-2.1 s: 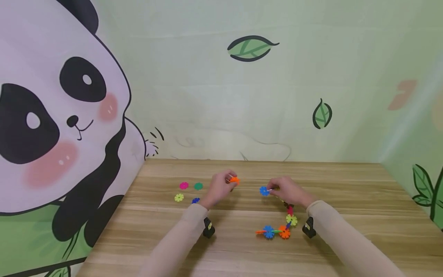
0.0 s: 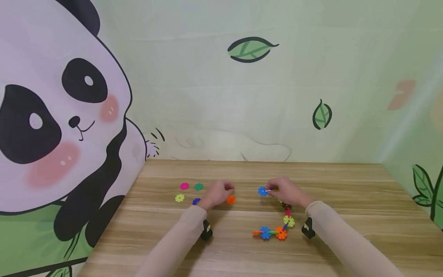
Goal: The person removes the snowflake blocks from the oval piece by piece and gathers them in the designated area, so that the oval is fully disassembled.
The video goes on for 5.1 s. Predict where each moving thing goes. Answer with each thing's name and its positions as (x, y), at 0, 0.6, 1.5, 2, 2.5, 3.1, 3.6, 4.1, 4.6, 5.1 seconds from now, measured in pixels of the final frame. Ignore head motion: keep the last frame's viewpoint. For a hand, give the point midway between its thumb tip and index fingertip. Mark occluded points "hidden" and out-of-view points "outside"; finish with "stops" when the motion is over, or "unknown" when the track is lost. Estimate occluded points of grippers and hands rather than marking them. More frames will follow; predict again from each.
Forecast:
light blue snowflake block: (263, 192) (260, 192) (260, 192) (260, 193) (259, 193) (257, 193) (252, 189) (245, 185) (242, 183) (243, 188)
left hand: (231, 187) (249, 185) (253, 187) (256, 187) (254, 188) (253, 188) (248, 184) (241, 180) (238, 180) (239, 184)

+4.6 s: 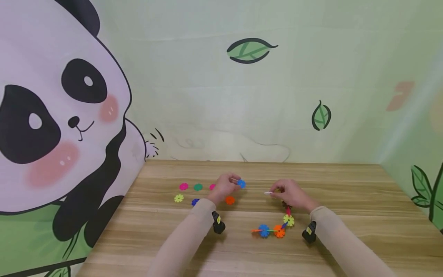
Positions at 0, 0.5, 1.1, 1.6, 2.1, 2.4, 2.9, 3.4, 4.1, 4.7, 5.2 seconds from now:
white snowflake block: (269, 193) (268, 193) (268, 194) (267, 193) (266, 192) (265, 193) (263, 193) (260, 192) stops
yellow-green snowflake block: hidden hidden (276, 191) (275, 191) (275, 190) (273, 190) (269, 191) (266, 192) stops
left hand: (237, 180) (238, 184) (239, 184) (237, 183) (244, 185) (249, 189) (256, 192) stops

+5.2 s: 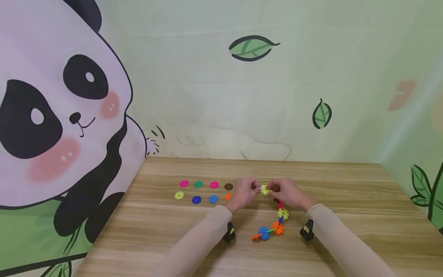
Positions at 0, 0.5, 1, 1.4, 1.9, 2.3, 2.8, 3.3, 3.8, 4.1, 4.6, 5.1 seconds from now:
white snowflake block: (258, 189) (251, 187) (217, 191) (196, 198) (180, 207) (178, 210) stops
yellow-green snowflake block: (264, 189) (266, 188) (266, 189) (265, 189) (264, 189) (263, 189) (262, 188) (261, 189) (259, 189) (257, 190) stops
left hand: (255, 187) (248, 183) (218, 185) (197, 193) (183, 202) (182, 204) (182, 204) (191, 197) (222, 187) (237, 184) (247, 183) (250, 185)

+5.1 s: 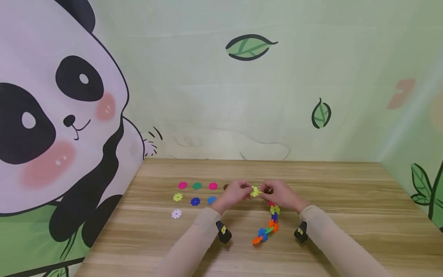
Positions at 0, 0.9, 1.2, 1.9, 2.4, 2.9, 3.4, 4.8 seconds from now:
yellow-green snowflake block: (255, 192) (253, 192) (250, 190) (240, 194) (226, 196) (211, 193) (198, 203) (195, 213)
left hand: (249, 185) (249, 188) (247, 187) (237, 190) (225, 189) (210, 187) (199, 196) (208, 191)

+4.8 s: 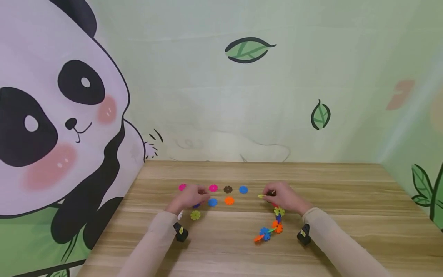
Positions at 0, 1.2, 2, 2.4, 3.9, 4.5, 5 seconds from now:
yellow-green snowflake block: (261, 196) (258, 195) (257, 195) (255, 195) (251, 194) (228, 191) (219, 201)
left hand: (208, 193) (250, 191) (250, 191) (247, 192) (248, 191) (228, 187) (219, 195)

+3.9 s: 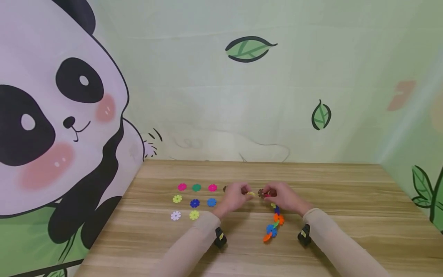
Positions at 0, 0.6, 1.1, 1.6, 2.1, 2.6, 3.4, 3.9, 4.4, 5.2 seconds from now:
yellow-green snowflake block: (251, 194) (228, 191) (218, 201) (215, 213) (213, 216) (211, 216) (213, 217) hidden hidden hidden
left hand: (247, 191) (228, 187) (219, 195) (215, 207) (213, 209) (212, 208) (236, 195) (248, 189) stops

